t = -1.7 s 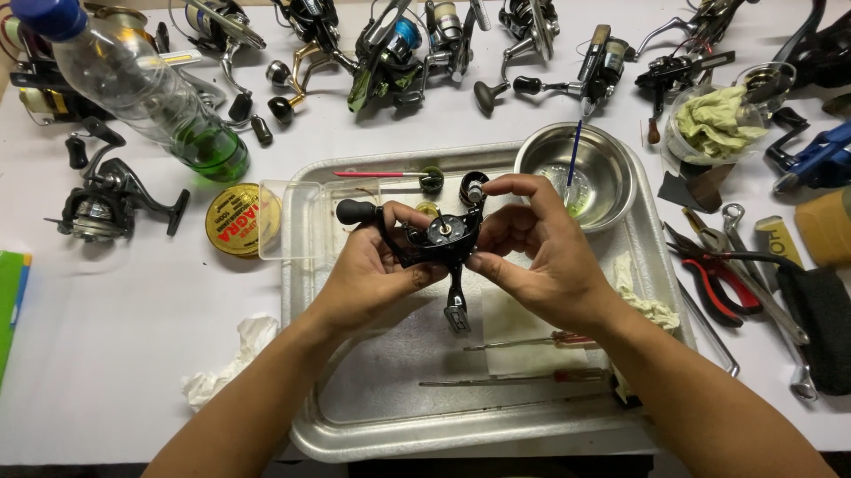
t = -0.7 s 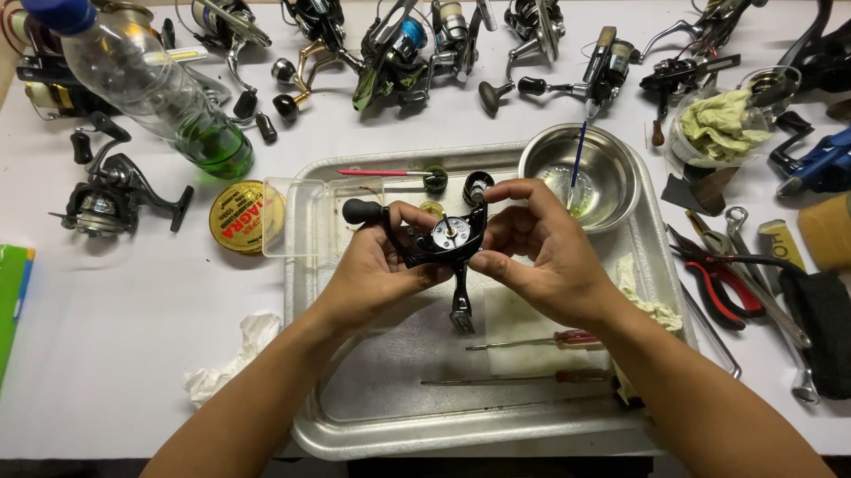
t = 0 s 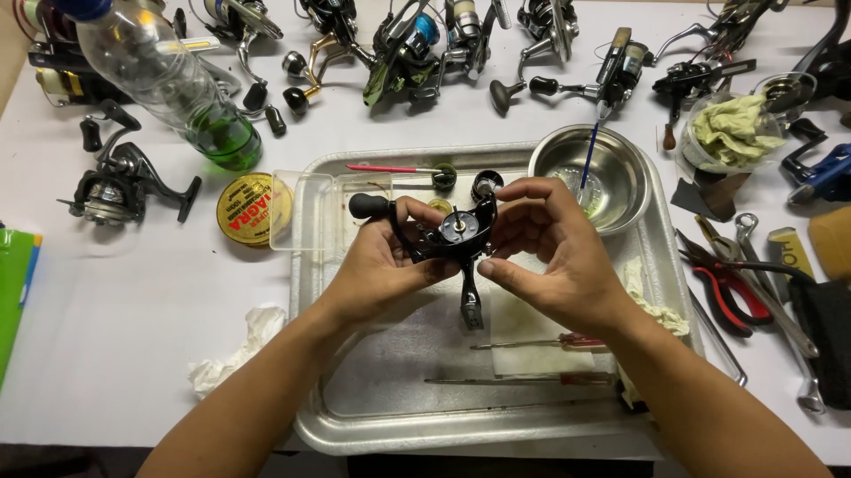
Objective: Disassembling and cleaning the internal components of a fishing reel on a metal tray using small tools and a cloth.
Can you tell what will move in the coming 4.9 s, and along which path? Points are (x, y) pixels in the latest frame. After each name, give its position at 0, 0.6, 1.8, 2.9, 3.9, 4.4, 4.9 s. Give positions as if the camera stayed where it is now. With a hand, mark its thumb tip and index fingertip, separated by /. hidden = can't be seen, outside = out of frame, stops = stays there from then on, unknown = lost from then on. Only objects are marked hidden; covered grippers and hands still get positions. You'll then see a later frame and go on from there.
right hand: (482, 265)/(500, 188) (494, 246)/(501, 196) (490, 253)/(501, 200) (491, 244)/(504, 204) (488, 248)/(505, 213) (485, 251)/(503, 220) (487, 259)/(510, 218)

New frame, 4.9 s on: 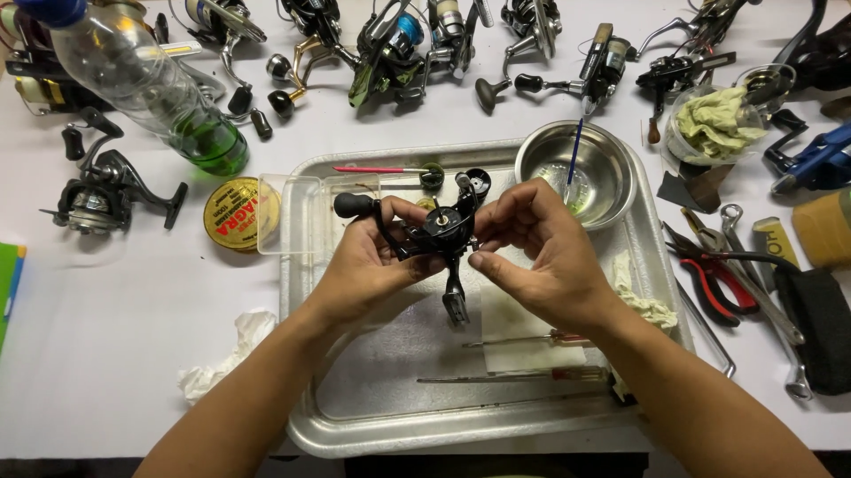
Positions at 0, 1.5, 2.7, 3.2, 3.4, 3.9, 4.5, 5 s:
right hand: (473, 257)/(495, 216) (468, 235)/(470, 247) (474, 253)/(499, 217) (478, 248)/(498, 220) (475, 248)/(498, 217) (477, 254)/(505, 222) (473, 255)/(498, 218) (477, 250)/(496, 219)

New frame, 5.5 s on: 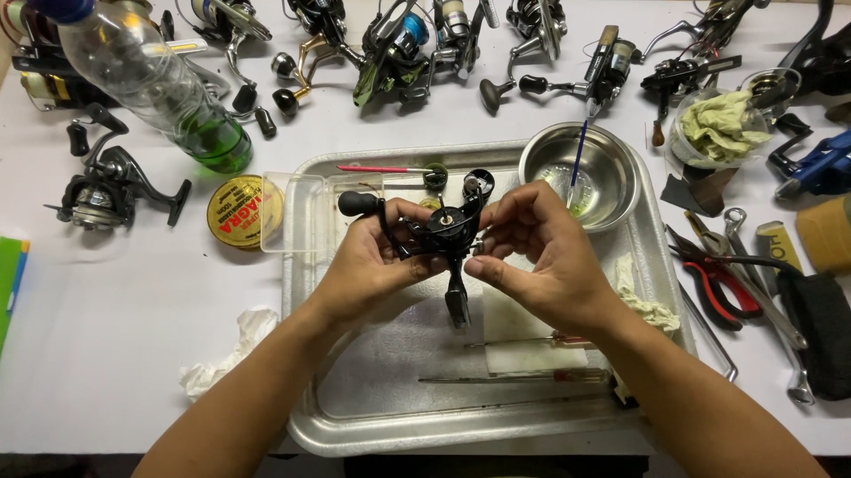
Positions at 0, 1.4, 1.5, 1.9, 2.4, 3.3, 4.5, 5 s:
right hand: (474, 263)/(499, 217) (478, 256)/(497, 217) (479, 249)/(494, 214) (476, 256)/(493, 218) (480, 246)/(497, 223) (480, 252)/(498, 223) stops

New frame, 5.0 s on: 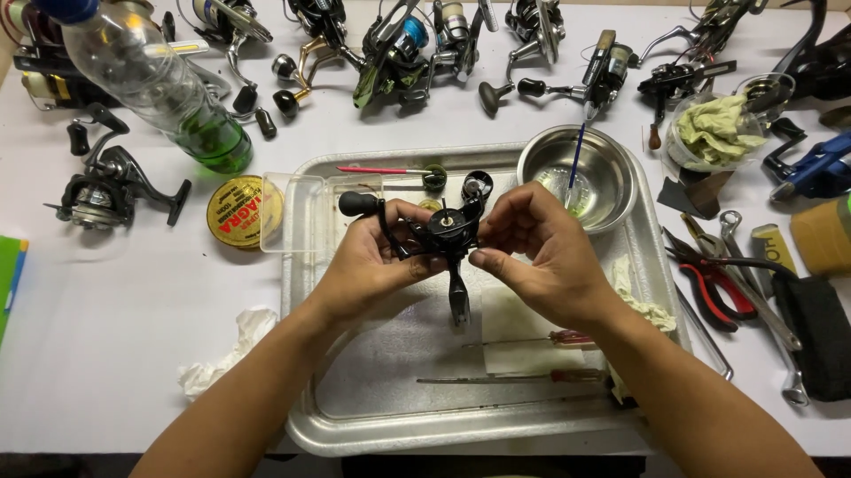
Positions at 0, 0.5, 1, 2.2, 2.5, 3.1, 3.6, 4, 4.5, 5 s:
black spinning reel body: (448, 231) (448, 231) (448, 231) (451, 232) (451, 232) (447, 231) (448, 230) (447, 229) (428, 215) (391, 193)
black reel crank handle with knob: (379, 211) (379, 211) (379, 211) (381, 212) (381, 212) (379, 210) (379, 210) (379, 211) (361, 204) (321, 200)
small handle screw cap: (479, 243) (479, 242) (480, 240) (480, 241) (480, 242) (480, 237) (479, 237) (480, 238) (485, 231) (430, 268)
left hand: (446, 264)/(441, 219) (446, 262)/(441, 217) (443, 262)/(440, 217) (448, 264)/(443, 218) (447, 265)/(441, 218) (444, 264)/(441, 219) (445, 265)/(442, 219) (446, 264)/(441, 218) (427, 250)/(421, 205) (389, 214)/(393, 180)
right hand: (477, 254)/(494, 218) (477, 253)/(491, 221) (476, 258)/(497, 221) (479, 250)/(494, 221) (480, 252)/(492, 223) (477, 244)/(496, 219) (477, 245)/(494, 220) (476, 247)/(496, 221) (483, 237)/(499, 220) (433, 273)/(440, 270)

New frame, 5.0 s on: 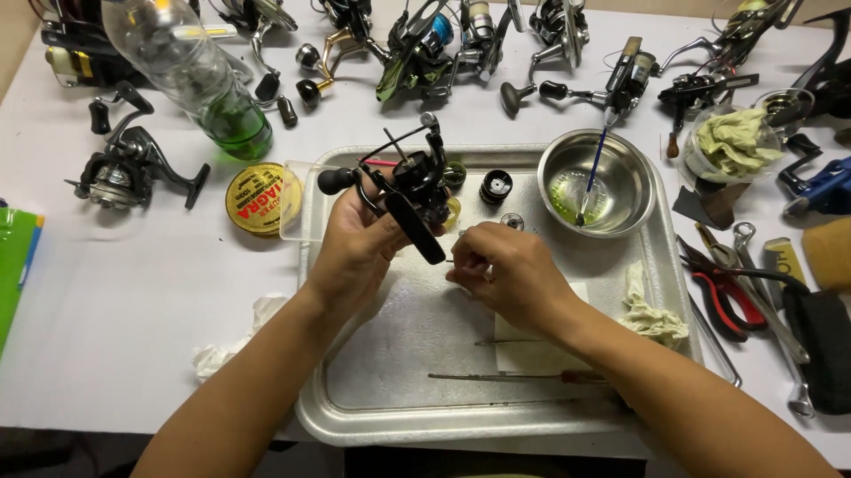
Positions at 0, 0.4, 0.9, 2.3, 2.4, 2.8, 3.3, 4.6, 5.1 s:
black spinning reel body: (419, 186) (438, 195) (471, 194) (506, 178) (505, 179) (481, 196) (434, 220) (447, 257) (457, 273)
black reel crank handle with knob: (358, 187) (367, 192) (378, 204) (413, 315) (412, 315) (419, 322) stops
small handle screw cap: (455, 262) (437, 245) (437, 245) (437, 245) (437, 245) hidden hidden hidden hidden
left hand: (418, 207)/(421, 173) (441, 229)/(426, 186) (462, 231)/(440, 215) (413, 307)/(411, 305) (412, 305)/(412, 301) (452, 243)/(442, 190) (456, 253)/(439, 198) (463, 278)/(463, 228) (462, 297)/(463, 248)
right hand: (452, 269)/(459, 265) (534, 216)/(521, 205) (486, 268)/(483, 266) (523, 234)/(516, 234) (521, 235)/(515, 235) (513, 264)/(506, 262) (498, 283)/(473, 261) (664, 320)/(649, 316) (729, 298)/(730, 289)

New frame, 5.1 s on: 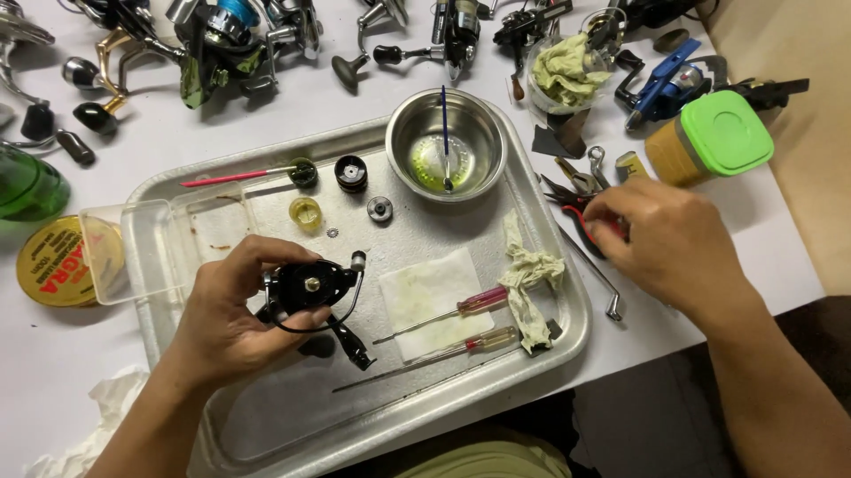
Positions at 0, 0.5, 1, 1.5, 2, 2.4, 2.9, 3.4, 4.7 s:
black spinning reel body: (310, 288) (317, 295) (320, 300) (332, 319) (333, 332) (330, 336) (327, 341) (302, 290) (321, 337)
silver offset ring wrench: hidden hidden (611, 227) (490, 298) (420, 302) (405, 297) (397, 295) (387, 278) (403, 299)
left hand: (324, 312)/(307, 260) (327, 320)/(316, 273) (327, 326)/(318, 277) (332, 340)/(340, 294) (331, 357)/(353, 307) (320, 360)/(362, 296) (313, 365)/(356, 311) (309, 314)/(297, 267) (306, 362)/(358, 298)
right hand: (590, 227)/(590, 217) (578, 259)/(571, 229) (636, 253)/(627, 237) (525, 292)/(505, 280) (461, 280)/(453, 276) (439, 269)/(428, 270) (428, 266)/(419, 261) (425, 273)/(432, 270) (439, 270)/(429, 270)

